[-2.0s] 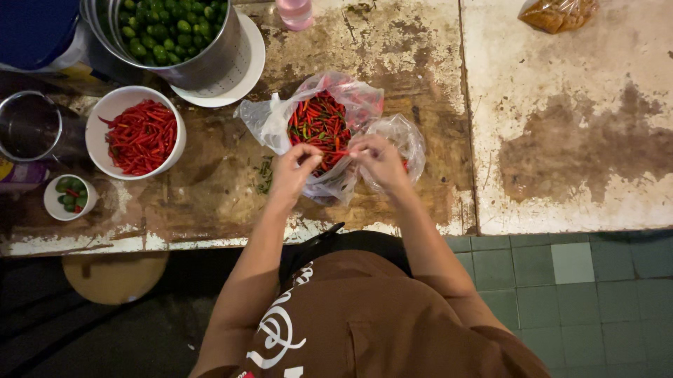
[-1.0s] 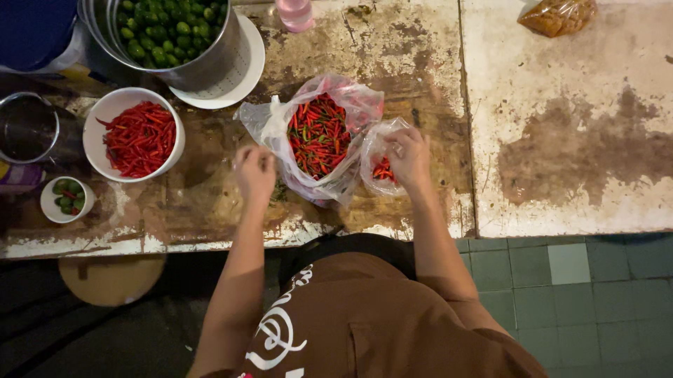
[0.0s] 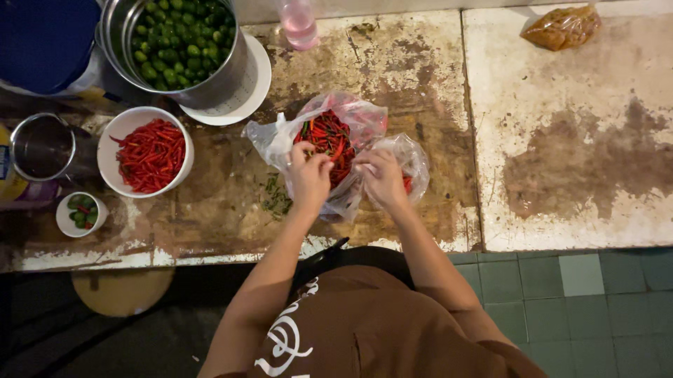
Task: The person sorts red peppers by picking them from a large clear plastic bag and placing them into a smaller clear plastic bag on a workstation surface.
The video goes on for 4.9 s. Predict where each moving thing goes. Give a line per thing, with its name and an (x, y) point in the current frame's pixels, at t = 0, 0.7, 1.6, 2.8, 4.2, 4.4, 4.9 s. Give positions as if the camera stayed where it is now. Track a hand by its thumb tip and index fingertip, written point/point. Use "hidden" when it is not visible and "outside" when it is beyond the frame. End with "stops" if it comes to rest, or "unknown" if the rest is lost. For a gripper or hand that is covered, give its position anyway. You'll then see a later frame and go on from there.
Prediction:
orange-red chili pepper: (333, 158) (355, 163) hidden hidden hidden hidden hidden
left hand: (331, 165)/(327, 161) (345, 171)/(343, 171) (281, 187)/(277, 184) (322, 146)/(322, 143) (266, 193)/(266, 193) (276, 187)/(272, 183) (317, 132)/(309, 129)
right hand: (359, 168)/(357, 161) (365, 160)/(362, 154) (400, 166)/(402, 159) (371, 155)/(368, 143) (396, 163)/(392, 156) (392, 162)/(390, 151) (380, 159)/(378, 147)

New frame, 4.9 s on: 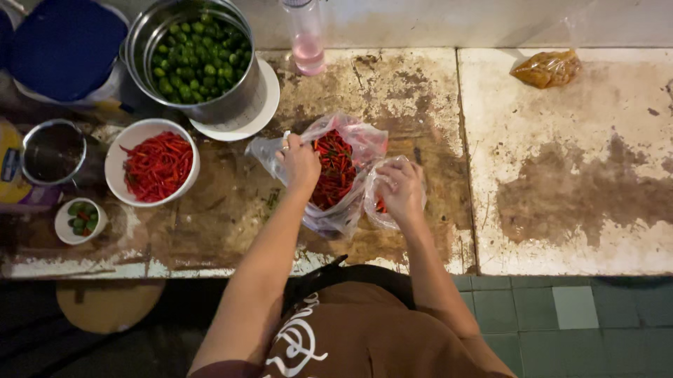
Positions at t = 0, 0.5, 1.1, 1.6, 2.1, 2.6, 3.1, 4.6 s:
orange chili pepper: hidden (324, 165) (342, 184) (339, 192) (336, 193) hidden hidden hidden
left hand: (319, 154)/(311, 151) (318, 175)/(316, 175) (332, 204)/(330, 200) (331, 194)/(326, 190) (326, 190)/(325, 190) (275, 211)/(267, 212) (284, 201)/(279, 195) (315, 163)/(315, 157)
right hand: (380, 182)/(379, 171) (358, 188)/(357, 181) (347, 186)/(349, 183) (341, 198)/(343, 191) (340, 199)/(342, 191) (397, 191)/(398, 185) (370, 193)/(369, 184) (346, 203)/(344, 194)

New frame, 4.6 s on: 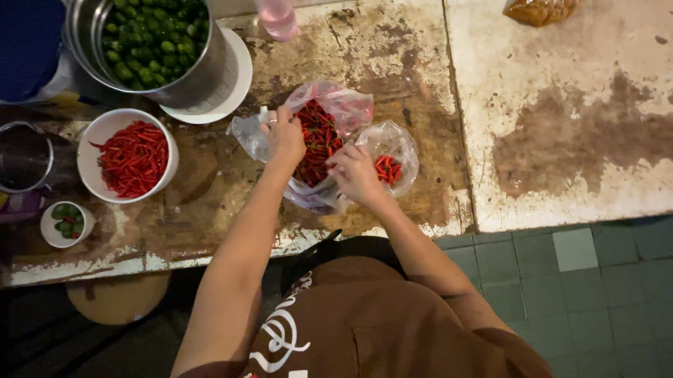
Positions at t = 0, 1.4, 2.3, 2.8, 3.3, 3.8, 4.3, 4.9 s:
red chili pepper: hidden (325, 157) (373, 163) hidden hidden hidden hidden hidden
red chili pepper: hidden hidden hidden hidden hidden (323, 126) (323, 145) hidden
left hand: (299, 134)/(298, 127) (314, 151)/(312, 153) (258, 187)/(256, 187) (306, 129)/(312, 118) (329, 104)/(328, 101) (318, 125)/(313, 124) (312, 139)/(312, 137) (282, 181)/(280, 182)
right hand: (333, 173)/(330, 164) (334, 168)/(335, 159) (373, 158)/(372, 152) (351, 160)/(349, 151) (355, 156)/(350, 149) (329, 131)/(332, 126) (330, 147)/(333, 142) (400, 149)/(396, 144)

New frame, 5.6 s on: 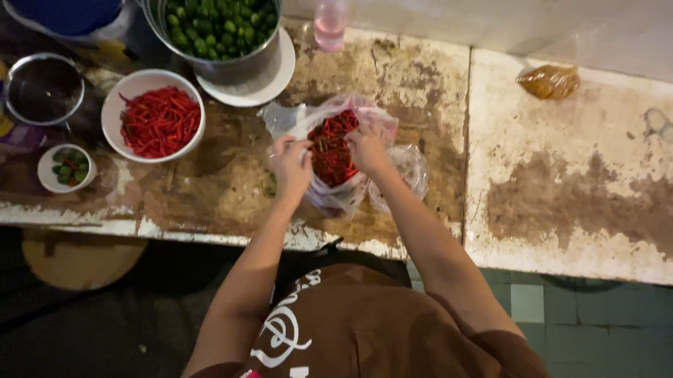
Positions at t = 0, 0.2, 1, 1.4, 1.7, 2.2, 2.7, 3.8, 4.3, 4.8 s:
red chili pepper: hidden hidden hidden (357, 124) (349, 152) (335, 166) (367, 170) hidden hidden hidden
left hand: (309, 155)/(308, 145) (336, 142)/(343, 131) (324, 139)/(326, 132) (331, 144)/(326, 131) (334, 158)/(331, 155) (321, 170)/(317, 170) (312, 175)/(309, 173) (296, 186)/(292, 183) (328, 160)/(324, 156) (320, 159)/(321, 164)
right hand: (350, 145)/(346, 141) (362, 145)/(359, 137) (357, 118)/(358, 112) (360, 124)/(363, 122) (359, 148)/(359, 145) (346, 167)/(348, 164) (380, 171)/(382, 170) (363, 130)/(365, 127) (337, 164)/(336, 158) (328, 172)/(328, 165)

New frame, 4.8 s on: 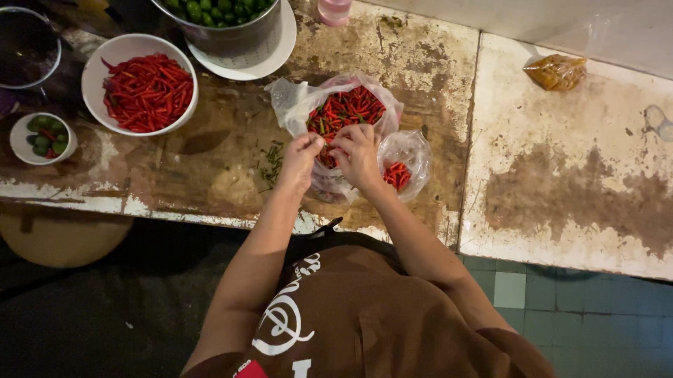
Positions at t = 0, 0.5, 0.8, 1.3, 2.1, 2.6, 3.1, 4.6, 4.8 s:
red chili pepper: (329, 147) (398, 167) hidden hidden hidden hidden hidden hidden hidden
left hand: (323, 139)/(323, 144) (280, 155)/(275, 155) (302, 154)/(307, 141) (347, 199)/(346, 187) (343, 202)/(344, 193) (324, 144)/(325, 137) (327, 146)/(334, 133) (272, 150)/(272, 147) (270, 158)/(264, 157)
right hand: (333, 154)/(334, 146) (387, 165)/(395, 159) (391, 162)/(392, 153) (369, 179)/(372, 171) (363, 150)/(364, 148) (351, 149)/(349, 143) (347, 140)/(343, 137) (399, 161)/(402, 156) (390, 161)/(396, 150)

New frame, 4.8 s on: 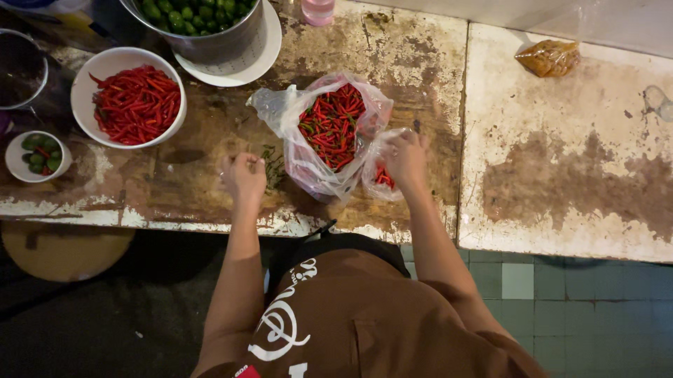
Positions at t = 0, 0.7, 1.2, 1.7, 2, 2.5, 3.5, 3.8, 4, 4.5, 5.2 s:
red chili pepper: hidden hidden (337, 136) (326, 144) (372, 153) (398, 168) hidden hidden hidden hidden hidden
red chili pepper: hidden hidden hidden hidden hidden hidden hidden hidden (338, 140) (361, 150) hidden
left hand: (262, 163)/(256, 162) (279, 156)/(275, 154) (325, 138)/(320, 129) (326, 148)/(320, 142) (309, 137)/(304, 128) (324, 114)/(321, 115) (324, 125)/(323, 127) (327, 141)/(331, 134) (331, 141)/(328, 137) (296, 154)/(290, 155) (321, 136)/(318, 130)
right hand: (382, 157)/(388, 146) (335, 132)/(338, 134) (343, 138)/(345, 137) (331, 152)/(333, 147) (377, 158)/(379, 151) (390, 168)/(393, 161) (361, 148)/(361, 139) (349, 137)/(350, 134) (345, 139)/(348, 135) (365, 153)/(365, 150) (388, 161)/(387, 151)

